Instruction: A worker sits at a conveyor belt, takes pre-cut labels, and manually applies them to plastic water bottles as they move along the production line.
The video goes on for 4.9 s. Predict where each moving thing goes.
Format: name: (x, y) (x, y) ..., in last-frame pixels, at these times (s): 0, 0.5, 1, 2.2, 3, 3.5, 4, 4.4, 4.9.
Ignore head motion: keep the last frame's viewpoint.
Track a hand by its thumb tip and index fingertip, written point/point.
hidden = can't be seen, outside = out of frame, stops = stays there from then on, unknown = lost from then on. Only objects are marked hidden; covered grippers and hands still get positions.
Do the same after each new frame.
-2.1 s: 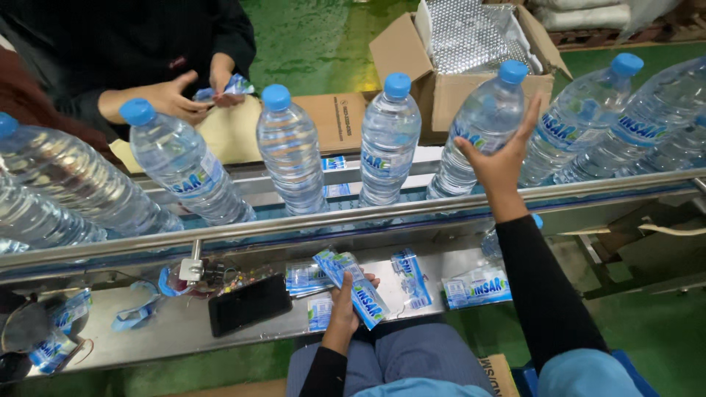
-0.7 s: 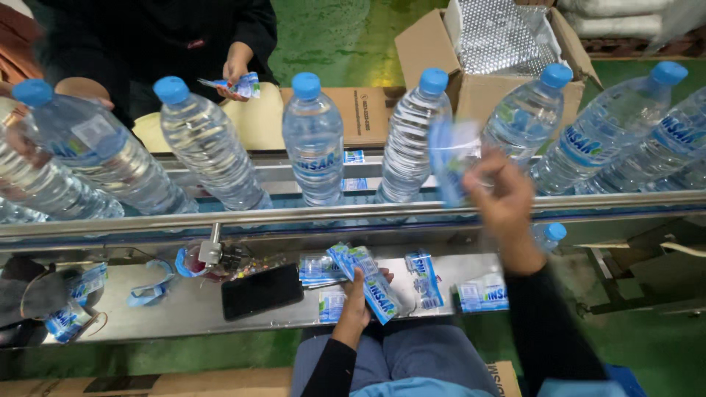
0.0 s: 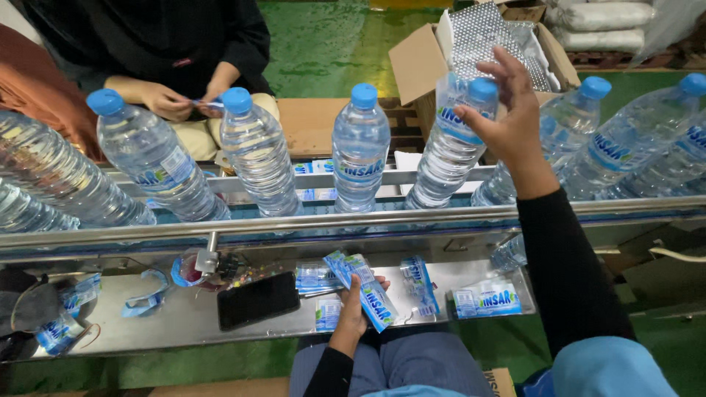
blue INSAR sleeve label: (463, 119) (509, 135) (538, 138) (685, 149) (685, 149) (685, 149) (685, 149) (685, 149) hidden
blue INSAR sleeve label: hidden hidden hidden (368, 274) (488, 102) (505, 140) (549, 134) (549, 154) (605, 152)
left hand: (355, 276)/(376, 276) (353, 275)/(377, 279) (353, 274)/(373, 276) (376, 284)/(368, 279) (361, 275)/(376, 274) (360, 276)/(375, 276) (356, 277)/(377, 280) (374, 283)/(373, 276) (379, 287)/(371, 283)
right hand: (455, 111)/(496, 49) (484, 127)/(552, 73) (523, 123)/(598, 95) (378, 292)/(380, 275) (486, 79)/(499, 71) (489, 121)/(552, 69) (538, 117)/(596, 81) (533, 151)/(616, 125) (380, 298)/(390, 269)

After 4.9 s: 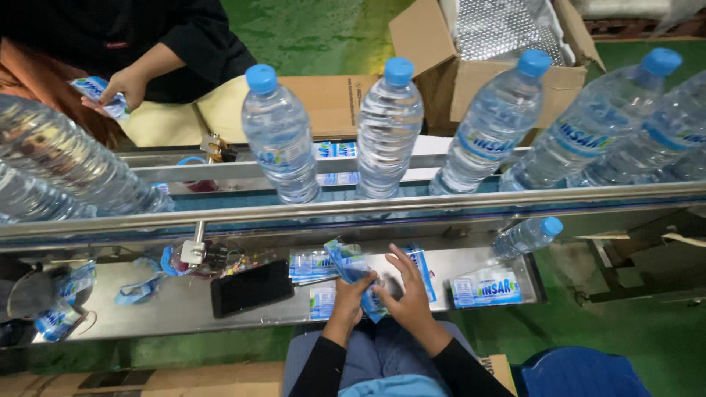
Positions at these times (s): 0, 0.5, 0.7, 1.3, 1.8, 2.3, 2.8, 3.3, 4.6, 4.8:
blue INSAR sleeve label: (362, 268) (482, 154) (480, 87) (491, 105) (529, 119) (547, 136) (593, 137) stops
blue INSAR sleeve label: hidden hidden hidden hidden hidden hidden hidden (348, 263) (405, 77) (416, 107)
left hand: (376, 274)/(368, 269) (359, 267)/(382, 270) (359, 265)/(383, 268) (358, 265)/(378, 266) (357, 265)/(377, 267) (359, 265)/(374, 265) (378, 277)/(379, 272) (373, 270)/(365, 265) (365, 265)/(369, 262) (365, 264)/(369, 264)
right hand: (375, 286)/(385, 256) (491, 171)/(503, 170) (482, 86)/(480, 85) (480, 95)/(537, 8) (514, 113)/(603, 51) (529, 131)/(623, 82) (483, 221)/(550, 199) (369, 274)/(377, 250) (408, 64)/(412, 49) (414, 101)/(428, 42)

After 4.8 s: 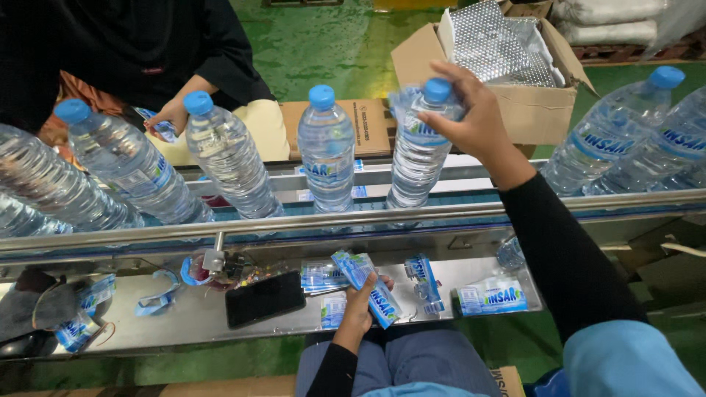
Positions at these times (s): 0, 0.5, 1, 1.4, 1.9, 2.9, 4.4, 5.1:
blue INSAR sleeve label: (422, 124) (461, 141) (487, 154) (508, 153) (536, 154) (536, 154) (536, 154) hidden
blue INSAR sleeve label: hidden hidden hidden hidden hidden (460, 128) (528, 143) outside
right hand: (421, 117)/(432, 67) (455, 146)/(497, 77) (463, 161)/(544, 112) (487, 154)/(571, 118) (411, 268)/(416, 249) (499, 154)/(508, 144) (499, 151)/(581, 104) (379, 281)/(382, 255)

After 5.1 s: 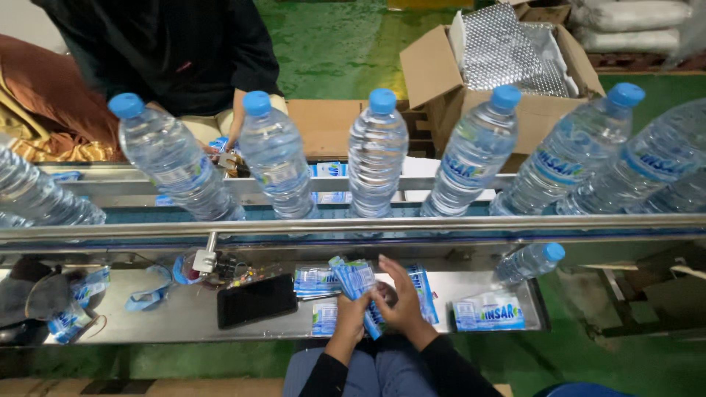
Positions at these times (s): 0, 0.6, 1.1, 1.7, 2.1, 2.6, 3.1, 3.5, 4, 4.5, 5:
blue INSAR sleeve label: hidden (371, 285) (510, 153) (518, 111) (534, 145) (573, 151) (604, 151) (617, 170) (657, 174) stops
left hand: (376, 290)/(372, 285) (364, 281)/(364, 280) (362, 276)/(375, 277) (361, 276)/(376, 278) (359, 280)/(371, 279) (358, 280)/(369, 278) (359, 279)/(373, 280) (359, 281)/(371, 280) (383, 294)/(383, 290) (388, 291)/(378, 287) (383, 284)/(376, 285)
right hand: (374, 290)/(379, 263) (387, 276)/(386, 275) (530, 155)/(542, 157) (517, 94)/(527, 74) (531, 128)/(578, 76) (563, 141)/(658, 92) (598, 134)/outside (580, 155)/outside (419, 288)/(443, 251) (370, 309)/(378, 272) (369, 305)/(375, 275)

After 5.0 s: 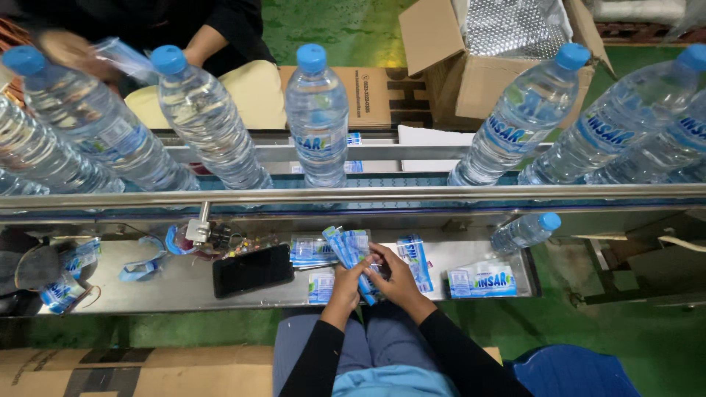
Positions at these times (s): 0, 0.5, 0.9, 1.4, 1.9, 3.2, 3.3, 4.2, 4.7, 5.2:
blue INSAR sleeve label: hidden hidden hidden hidden hidden (479, 148) (535, 71) (544, 85) (549, 117) (679, 117)
left hand: (377, 252)/(370, 254) (371, 247)/(365, 250) (375, 245)/(370, 246) (365, 253)/(363, 250) (364, 253)/(375, 251) (361, 254)/(374, 256) (359, 253)/(370, 252) (357, 256)/(368, 254) (370, 264)/(370, 257) (370, 264)/(365, 264)
right hand: (363, 272)/(369, 244) (366, 260)/(366, 243) (374, 252)/(376, 243) (378, 255)/(382, 236) (443, 106)/(495, 62) (476, 190)/(484, 190) (508, 133)/(533, 83) (524, 91)/(595, 16) (523, 125)/(640, 78) (385, 260)/(398, 222)

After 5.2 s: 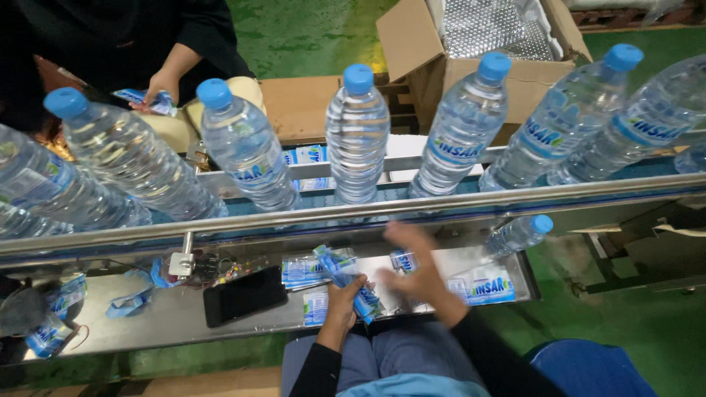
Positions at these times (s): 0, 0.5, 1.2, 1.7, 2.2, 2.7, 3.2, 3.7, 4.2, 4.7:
blue INSAR sleeve label: hidden (371, 243) (415, 123) (487, 130) (589, 168) stops
blue INSAR sleeve label: hidden hidden hidden hidden hidden (345, 271) (406, 160) (425, 38) (454, 114) (498, 111)
left hand: (365, 276)/(361, 275) (351, 270)/(355, 264) (351, 269)/(363, 267) (353, 268)/(363, 271) (367, 276)/(369, 272) (368, 270)/(361, 270) (356, 268)/(368, 272) stops
right hand: (378, 273)/(388, 234) (409, 227)/(407, 231) (445, 85)/(475, 37) (474, 127)/(568, 62) (491, 165)/(587, 139) (365, 289)/(368, 282) (428, 178)/(435, 179) (441, 55)/(442, 52) (444, 119)/(489, 32) (502, 111)/(588, 36)

